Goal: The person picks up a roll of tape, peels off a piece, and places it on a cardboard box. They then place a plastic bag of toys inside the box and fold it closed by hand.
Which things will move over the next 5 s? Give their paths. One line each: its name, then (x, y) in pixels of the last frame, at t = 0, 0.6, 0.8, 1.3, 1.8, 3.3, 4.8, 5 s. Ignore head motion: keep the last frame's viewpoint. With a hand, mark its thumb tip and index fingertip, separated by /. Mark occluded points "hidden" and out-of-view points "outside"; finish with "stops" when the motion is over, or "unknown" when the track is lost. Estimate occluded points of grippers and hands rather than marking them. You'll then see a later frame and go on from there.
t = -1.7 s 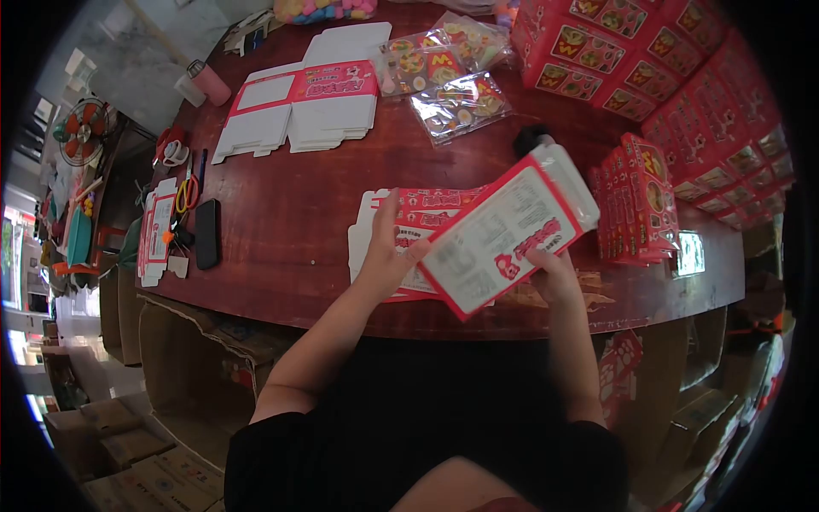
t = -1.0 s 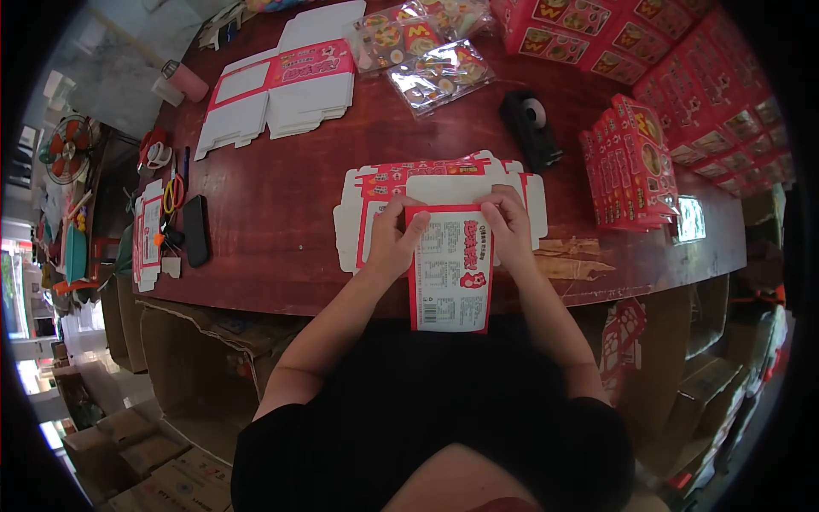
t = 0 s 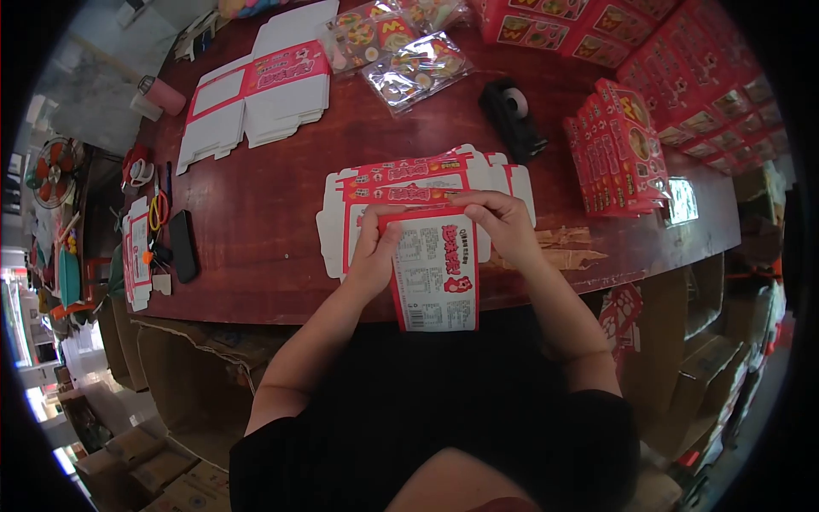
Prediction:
red and white toy box: (433, 266) (406, 246) (406, 245) (404, 248) (410, 259) (403, 161) (412, 157) (484, 171)
left hand: (399, 221)/(401, 216) (350, 176)/(366, 182) (351, 178)/(367, 184) (410, 167)/(411, 173) (436, 183)/(432, 183) (327, 178)/(323, 164) (380, 199)/(353, 177) (477, 262)/(498, 254)
right hand: (466, 209)/(456, 202) (539, 133)/(539, 131) (549, 137)/(548, 136) (494, 198)/(482, 167) (449, 207)/(440, 161) (530, 167)/(529, 162) (563, 179)/(529, 149) (557, 217)/(548, 156)

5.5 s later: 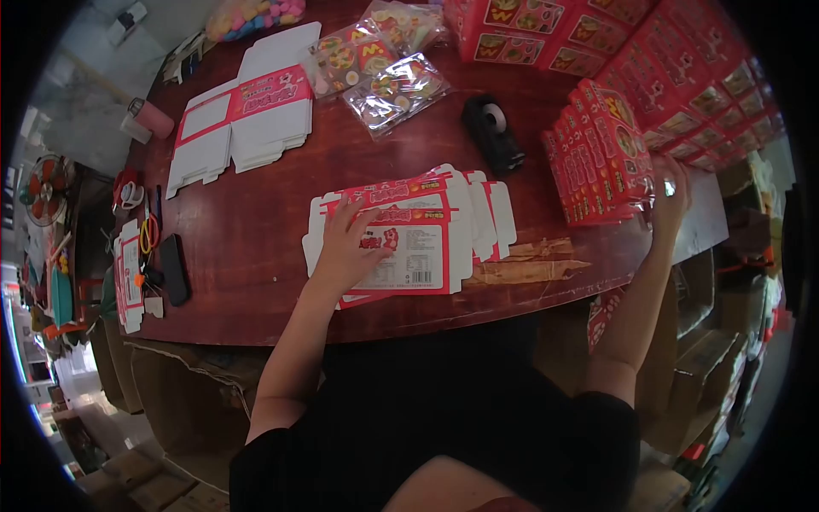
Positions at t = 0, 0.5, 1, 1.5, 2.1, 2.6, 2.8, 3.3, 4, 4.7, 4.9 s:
red and white toy box: (397, 251) (385, 251) (392, 278) (343, 261) (295, 215) (293, 225) (286, 227) (295, 237) (350, 258) (249, 235) (234, 234)
red and white toy box: hidden hidden (363, 220) (363, 220) (363, 220) (363, 220) (363, 220) (363, 220) (363, 220) (363, 220) (388, 229)
clear bag of toy food: (395, 93) (395, 93) (395, 93) (395, 93) (395, 93) (397, 104) (391, 111) (398, 104) (391, 134) hidden hidden
left hand: (387, 253)/(378, 210) (384, 257)/(378, 199) (396, 254)/(394, 251) (358, 262)/(375, 258) (317, 235)/(300, 206) (284, 253)/(277, 237) (274, 250)/(270, 236) (278, 259)/(272, 241) (318, 277)/(311, 256) (256, 236)/(221, 204) (372, 264)/(352, 201)
right hand: (661, 168)/(669, 158) (449, 237)/(454, 215) (443, 253)/(455, 236) (385, 263)/(387, 244) (322, 218)/(332, 205) (389, 101)/(397, 77) (388, 97)/(403, 85) (417, 105)/(426, 93) (427, 154)/(421, 121) (447, 188)/(449, 176) (447, 216)/(453, 200)

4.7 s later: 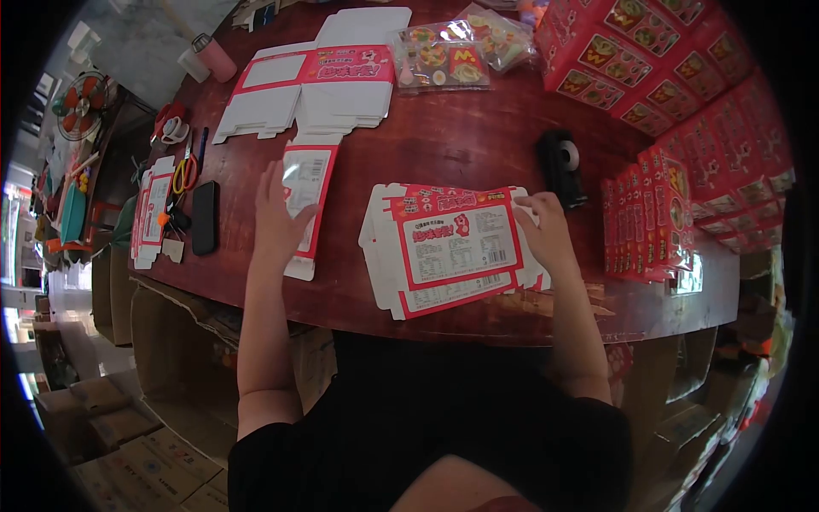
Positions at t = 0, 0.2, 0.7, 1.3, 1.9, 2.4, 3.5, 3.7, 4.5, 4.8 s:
red and white toy box: (302, 205) (279, 201) stops
red and white toy box: (458, 241) (459, 239) (455, 251) (435, 203) (433, 220) (461, 235) (437, 248) (362, 190) (330, 179) (330, 179)
red and white toy box: hidden hidden hidden (480, 263) (480, 263) (480, 263) (480, 263) (480, 263) (444, 265) (449, 235)
clear bag of toy food: (440, 58) (440, 58) (440, 58) (437, 59) (459, 87) (564, 131) (499, 181) hidden hidden hidden
left hand: (313, 209)/(284, 166) (424, 266)/(421, 199) (466, 208)/(466, 213) (409, 221)/(403, 201) (409, 228)/(409, 217) (427, 244)/(419, 220) (395, 262)/(388, 240) (336, 207)/(315, 180) (448, 224)/(462, 234) (445, 237)/(441, 203)
right hand: (516, 212)/(518, 201) (506, 237)/(515, 223) (500, 215)/(505, 212) (456, 69)/(463, 52) (448, 54)/(473, 60) (561, 143)/(573, 126) (522, 196)/(499, 186) (536, 192)/(522, 174) (485, 234)/(482, 228) (469, 211)/(472, 205)

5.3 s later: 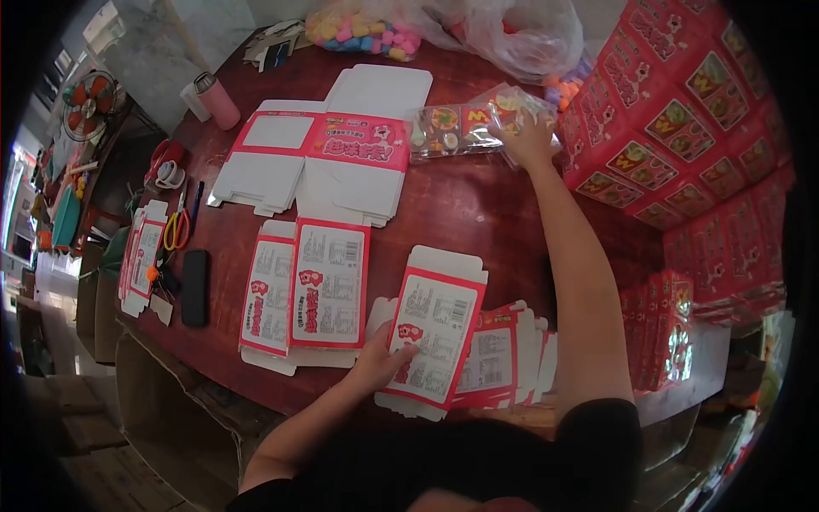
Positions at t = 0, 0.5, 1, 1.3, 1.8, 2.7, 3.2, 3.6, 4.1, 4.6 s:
red and white toy box: (431, 333) (433, 333) (435, 337) (425, 348) (379, 382) (456, 408) (437, 384) (362, 302) stops
red and white toy box: (486, 358) (486, 358) (486, 358) (486, 358) (486, 358) (486, 358) (486, 358) (464, 360) (454, 397) (450, 374)
clear bag of toy food: (454, 131) (465, 149) (438, 234) (432, 229) (517, 318) (567, 331) hidden hidden hidden hidden
left hand: (414, 348)/(407, 327) (416, 348)/(407, 324) (417, 350)/(407, 323) (406, 368)/(398, 337) (348, 407)/(338, 362) (426, 414)/(429, 387) (402, 389)/(400, 359) (437, 393)/(446, 341) (480, 379)/(474, 379) (433, 391)/(426, 357)
right hand: (491, 133)/(525, 110) (498, 171)/(527, 130) (486, 257)/(493, 220) (480, 259)/(469, 240) (601, 309)/(595, 305) (572, 353)/(589, 311) (535, 377)/(514, 354) (508, 362)/(524, 344) (505, 392)/(504, 381) (493, 308)/(495, 292)

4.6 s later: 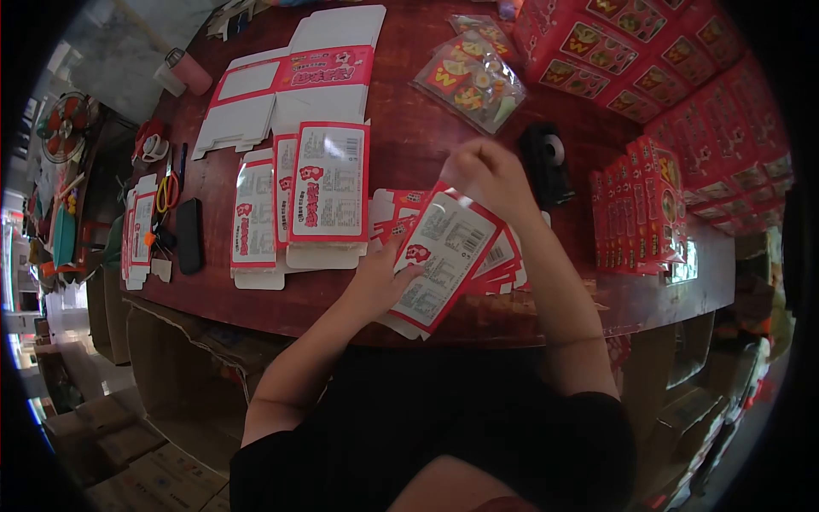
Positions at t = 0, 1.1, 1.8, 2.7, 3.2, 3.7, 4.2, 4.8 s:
red and white toy box: (439, 260) (426, 253) (425, 272) (287, 166) stops
red and white toy box: (496, 253) (496, 253) hidden (454, 258) (438, 266) (437, 235) (429, 227) (427, 275)
clear bag of toy food: (470, 82) (541, 163) (498, 185) hidden hidden hidden hidden hidden
clear bag of toy food: hidden (476, 71) (476, 71) (476, 71) (476, 71) (476, 71) (470, 62) (418, 206)
left hand: (420, 272)/(408, 238) (410, 264)/(395, 231) (402, 286)/(388, 242) (449, 258)/(446, 205) (429, 225)/(441, 225) (434, 244)/(420, 206) (411, 242)/(403, 219) (415, 257)/(417, 236)
right hand: (459, 165)/(459, 153) (520, 197)/(526, 172) (549, 178)/(541, 161) (479, 232)/(489, 221) (458, 234)/(464, 221) (445, 213)/(452, 195) (468, 102)/(502, 59) (480, 262)/(466, 174)

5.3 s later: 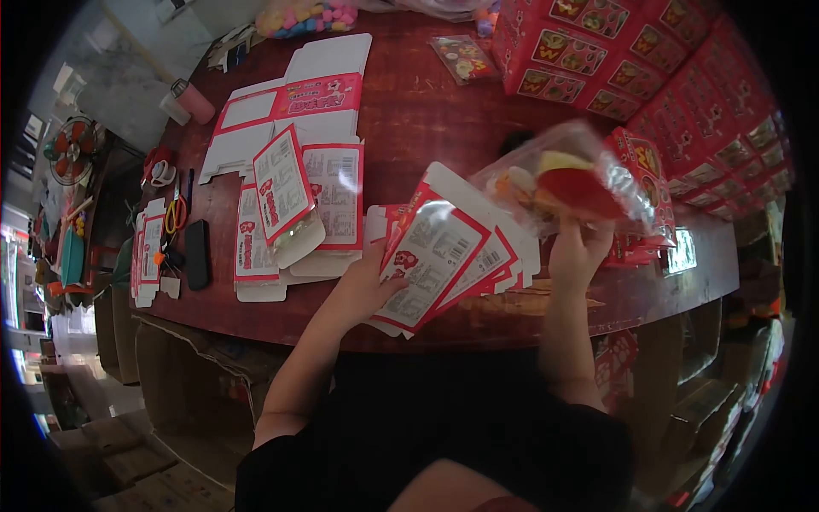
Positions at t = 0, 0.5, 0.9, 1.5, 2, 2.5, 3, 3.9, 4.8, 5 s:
red and white toy box: (426, 259) (433, 279) (417, 259) (265, 178) (252, 187) stops
red and white toy box: (484, 266) (484, 266) (484, 266) (484, 266) (454, 246) (452, 249) (449, 289) (385, 258) (455, 265) (444, 271)
clear bag of toy food: (563, 183) (518, 193) hidden hidden hidden hidden hidden hidden hidden hidden
clear bag of toy food: (463, 59) (463, 59) (463, 59) (461, 55) (437, 101) (441, 129) (441, 129) (436, 119) (564, 182) (545, 185)
left hand: (404, 281)/(392, 245) (409, 287)/(401, 258) (389, 269)/(381, 243) (265, 179)/(242, 154) (445, 275)/(433, 219) (435, 258)/(427, 215) (446, 275)/(443, 287) (367, 282)/(358, 256) (420, 272)/(417, 248) (415, 273)/(414, 251)
right hand: (564, 206)/(578, 187) (503, 230)/(519, 184) (465, 246)/(463, 209) (458, 89)/(473, 67) (418, 160)/(427, 135) (500, 244)/(509, 218) (481, 279)/(480, 267) (447, 152)/(451, 134) (572, 200)/(583, 177) (552, 202)/(558, 176)

